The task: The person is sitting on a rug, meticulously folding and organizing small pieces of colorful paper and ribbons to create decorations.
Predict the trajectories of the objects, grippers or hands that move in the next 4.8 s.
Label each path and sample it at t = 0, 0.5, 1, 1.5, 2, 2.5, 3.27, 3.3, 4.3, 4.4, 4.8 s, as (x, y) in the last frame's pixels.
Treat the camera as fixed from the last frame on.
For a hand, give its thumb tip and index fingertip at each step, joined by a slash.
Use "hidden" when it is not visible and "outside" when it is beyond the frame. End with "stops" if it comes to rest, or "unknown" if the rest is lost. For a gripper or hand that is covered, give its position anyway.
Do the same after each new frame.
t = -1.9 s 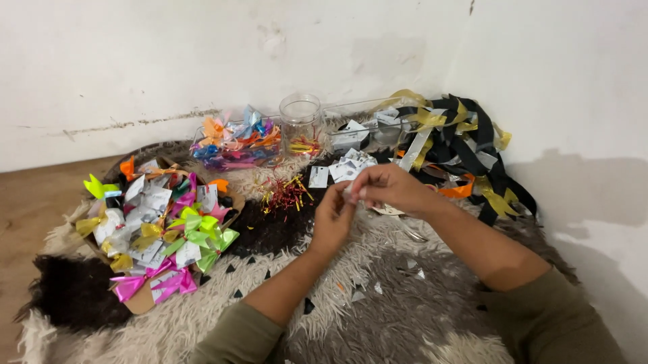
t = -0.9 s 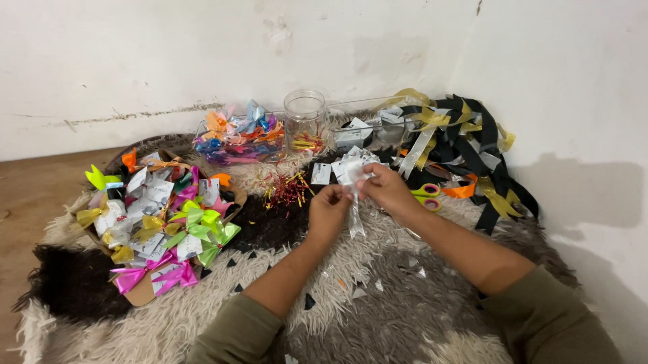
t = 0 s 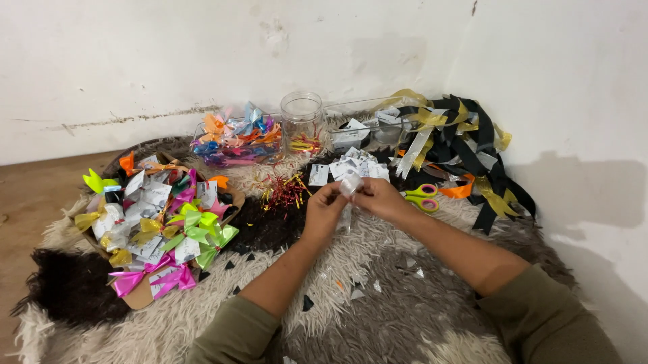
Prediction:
sheer silver-white ribbon: (349, 188) (346, 184) (346, 188) (347, 188) (351, 194) (352, 201) (347, 199) (347, 198) (349, 195) (348, 196) (354, 195)
left hand: (349, 195)/(350, 188) (348, 197)/(350, 197) (343, 193)/(344, 194) (347, 197)/(345, 197) (354, 201)/(353, 202) (346, 200)/(348, 197) (351, 201)/(350, 200) stops
right hand: (351, 197)/(349, 194) (354, 197)/(355, 189) (354, 197)/(353, 183) (363, 176)/(356, 173) (359, 182)/(353, 179) (365, 210)/(373, 203) (354, 197)/(354, 200) (354, 196)/(353, 200) (359, 189)/(358, 187) (358, 191)/(358, 191) (360, 185)/(360, 190)

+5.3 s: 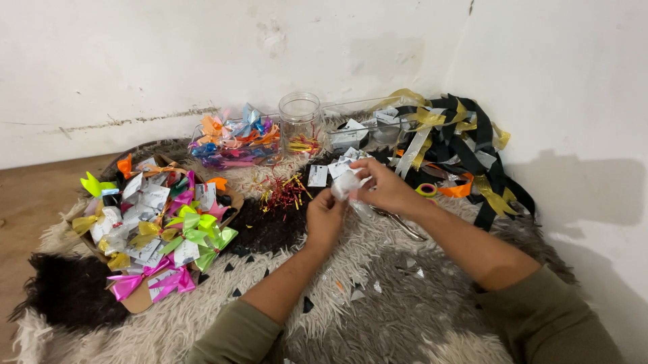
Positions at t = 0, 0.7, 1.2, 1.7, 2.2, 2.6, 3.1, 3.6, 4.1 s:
sheer silver-white ribbon: (346, 188) (343, 189) (347, 192) (345, 194) (343, 197) (343, 200) (351, 201) (356, 204) (349, 196)
left hand: (346, 199)/(349, 197) (348, 200)/(349, 197) (347, 203)/(348, 198) (350, 197)/(347, 199) (353, 201)/(350, 203) (351, 199)/(349, 198) (364, 207)/(358, 194) (361, 205)/(356, 199) (346, 198)/(346, 193)
right hand: (350, 195)/(353, 167) (354, 201)/(351, 181) (357, 189)/(358, 188) (355, 192)/(357, 193) (355, 192)/(355, 191) (354, 200)/(355, 193) (362, 199)/(361, 195) (361, 202)/(360, 198) (356, 199)/(356, 188)

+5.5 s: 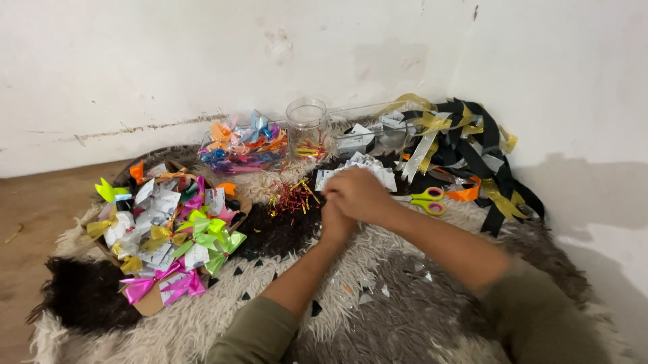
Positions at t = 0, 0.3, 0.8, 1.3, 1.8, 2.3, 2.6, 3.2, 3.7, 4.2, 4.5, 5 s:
sheer silver-white ribbon: hidden (363, 202) (362, 206) (364, 203) (354, 196) (355, 192) (358, 192) (355, 193) (350, 192) (350, 189) (350, 191) (345, 197)
gold twist tie: hidden hidden hidden (258, 183) (373, 154) (361, 179) (354, 182) (344, 187) (339, 190) stops
left hand: (359, 203)/(359, 200) (358, 201)/(358, 199) (358, 201)/(358, 199) (357, 198)/(360, 198) (352, 194)/(353, 192) (348, 191)/(349, 188) (352, 193)/(351, 190) (346, 191)/(344, 184) (341, 192)/(340, 189) (339, 193)/(339, 190) (342, 194)/(342, 190) (347, 197)/(343, 195)
right hand: (329, 197)/(329, 194) (279, 199)/(281, 205) (266, 198)/(271, 207) (263, 187)/(260, 181) (366, 159)/(368, 148) (369, 182)/(362, 177) (359, 184)/(357, 178) (350, 188)/(348, 184) (346, 204)/(348, 185) (346, 206)/(346, 174) (357, 181)/(350, 170) (356, 197)/(351, 195)

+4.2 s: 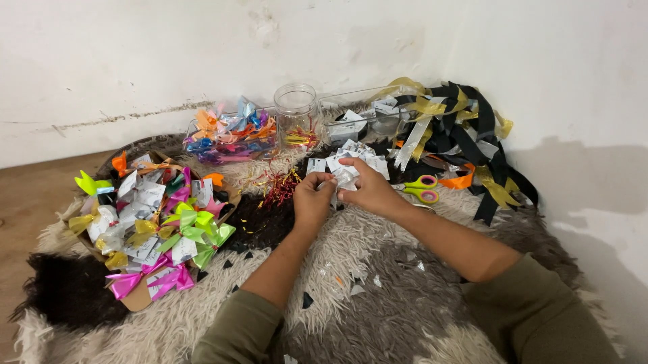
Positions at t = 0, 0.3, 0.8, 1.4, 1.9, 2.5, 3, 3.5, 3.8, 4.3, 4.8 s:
sheer silver-white ribbon: (344, 179) (344, 181) (339, 188) (340, 187) (339, 192) stops
gold twist tie: (331, 182) (333, 183) (335, 184) (335, 183) hidden hidden hidden (344, 186) stops
left hand: (333, 183)/(334, 180) (337, 184)/(337, 181) (342, 187)/(338, 185) (338, 186)/(336, 184) (343, 188)/(342, 183) stops
right hand: (340, 197)/(340, 164) (351, 171)/(344, 160) (351, 188)/(346, 186) (344, 195)/(344, 192) (346, 188)/(346, 190) stops

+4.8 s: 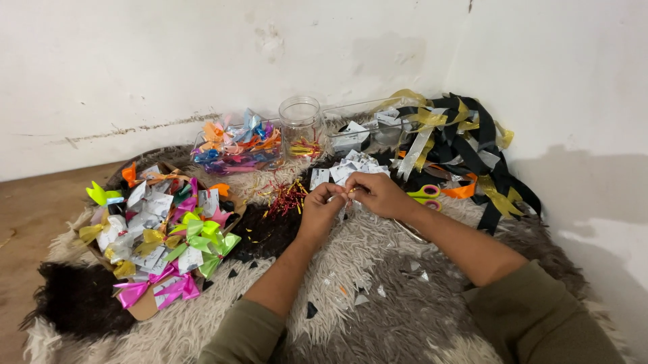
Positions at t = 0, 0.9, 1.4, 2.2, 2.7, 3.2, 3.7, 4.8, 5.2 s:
sheer silver-white ribbon: (347, 202) (350, 202) (354, 204) (365, 205) (354, 203) (351, 204) (351, 201) (353, 203) (350, 194)
left hand: (348, 196)/(346, 191) (351, 203)/(347, 199) (352, 203)/(348, 199) (353, 204)/(357, 203) (347, 205)/(355, 205) (350, 206)/(355, 203) (346, 204)/(349, 199) (354, 206)/(349, 201) (346, 199)/(343, 193)
right hand: (350, 194)/(350, 196) (352, 196)/(350, 197) (354, 198)/(354, 196) (355, 196)/(353, 197) (355, 198)/(352, 195) (354, 199)/(351, 198) (352, 200)/(350, 197) (351, 200)/(351, 188) (351, 189)/(352, 173)

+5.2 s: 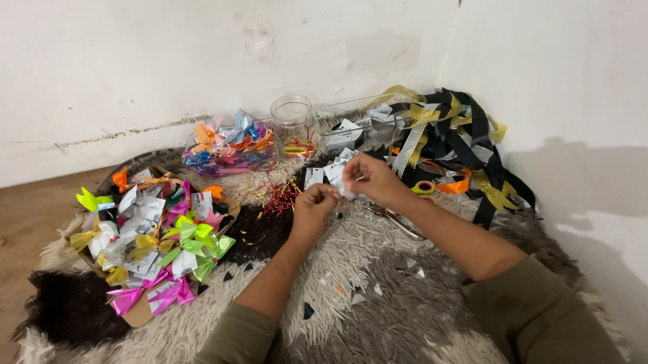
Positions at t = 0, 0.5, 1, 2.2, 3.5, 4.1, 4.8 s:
gold twist tie: (337, 196) (331, 190) (333, 191) (327, 187) (329, 189) (342, 198) (343, 201)
left hand: (339, 198)/(337, 193) (331, 190)/(328, 187) (336, 192)/(334, 189) (328, 191)/(329, 189) (330, 193)/(332, 190) (343, 201)/(344, 199) (343, 206)/(346, 202)
right hand: (344, 188)/(345, 172) (335, 194)/(337, 193) (341, 189)/(340, 193) (351, 165)/(350, 179) (347, 202)/(340, 177) (353, 179)/(342, 176) (351, 196)/(349, 192)

